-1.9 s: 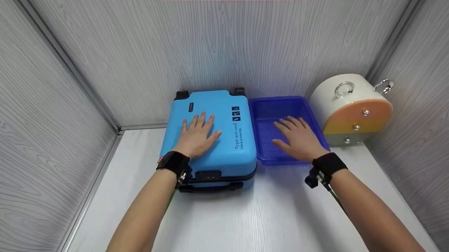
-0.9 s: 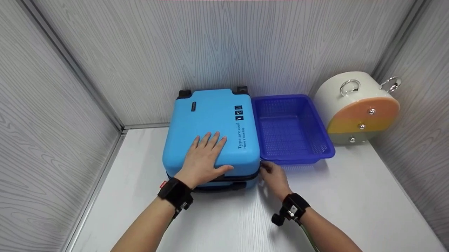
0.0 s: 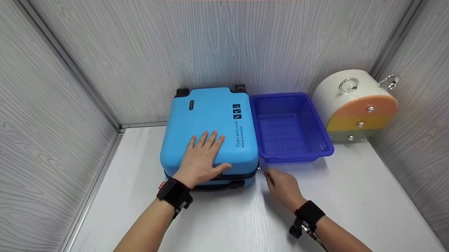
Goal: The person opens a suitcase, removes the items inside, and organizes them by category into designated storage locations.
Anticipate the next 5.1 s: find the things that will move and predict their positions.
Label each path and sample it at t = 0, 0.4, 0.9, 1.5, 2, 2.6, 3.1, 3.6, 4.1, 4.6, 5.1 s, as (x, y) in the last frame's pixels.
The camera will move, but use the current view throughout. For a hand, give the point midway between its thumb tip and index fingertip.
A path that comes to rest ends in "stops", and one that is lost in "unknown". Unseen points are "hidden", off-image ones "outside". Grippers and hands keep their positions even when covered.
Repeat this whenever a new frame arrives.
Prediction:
right hand: (262, 171) (255, 178) (243, 183) (242, 182) (212, 185) (217, 178) (223, 152) stops

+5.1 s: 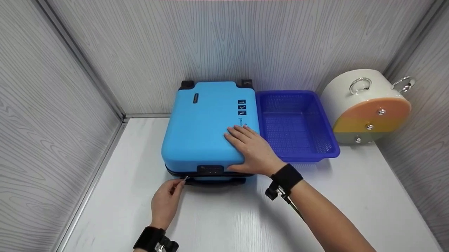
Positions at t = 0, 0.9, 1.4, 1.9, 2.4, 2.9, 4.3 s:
light blue hard-shell suitcase: (213, 131) (213, 131) (212, 131) (212, 131) (212, 131) (212, 131) (200, 143)
left hand: (182, 179) (158, 164) (159, 151) (161, 144) (179, 133) unknown
right hand: (223, 148) (223, 148) (223, 148) (223, 148) (223, 148) (226, 145) (242, 123)

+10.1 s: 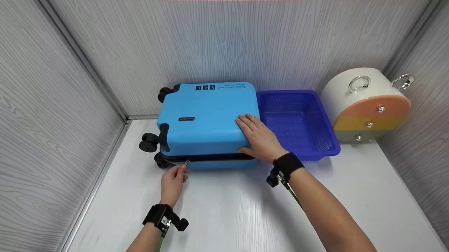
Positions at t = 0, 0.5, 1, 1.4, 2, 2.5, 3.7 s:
left hand: (183, 163) (166, 162) (155, 155) (155, 149) (119, 138) (186, 130) (189, 137)

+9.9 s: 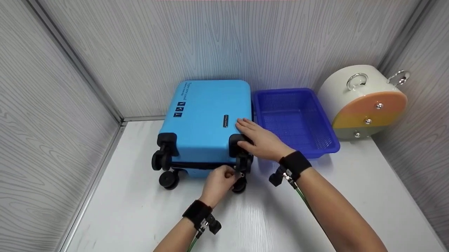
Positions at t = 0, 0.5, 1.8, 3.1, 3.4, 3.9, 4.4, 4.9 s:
left hand: (235, 171) (239, 169) (205, 169) (155, 163) (152, 153) (157, 145) (151, 140) (182, 134)

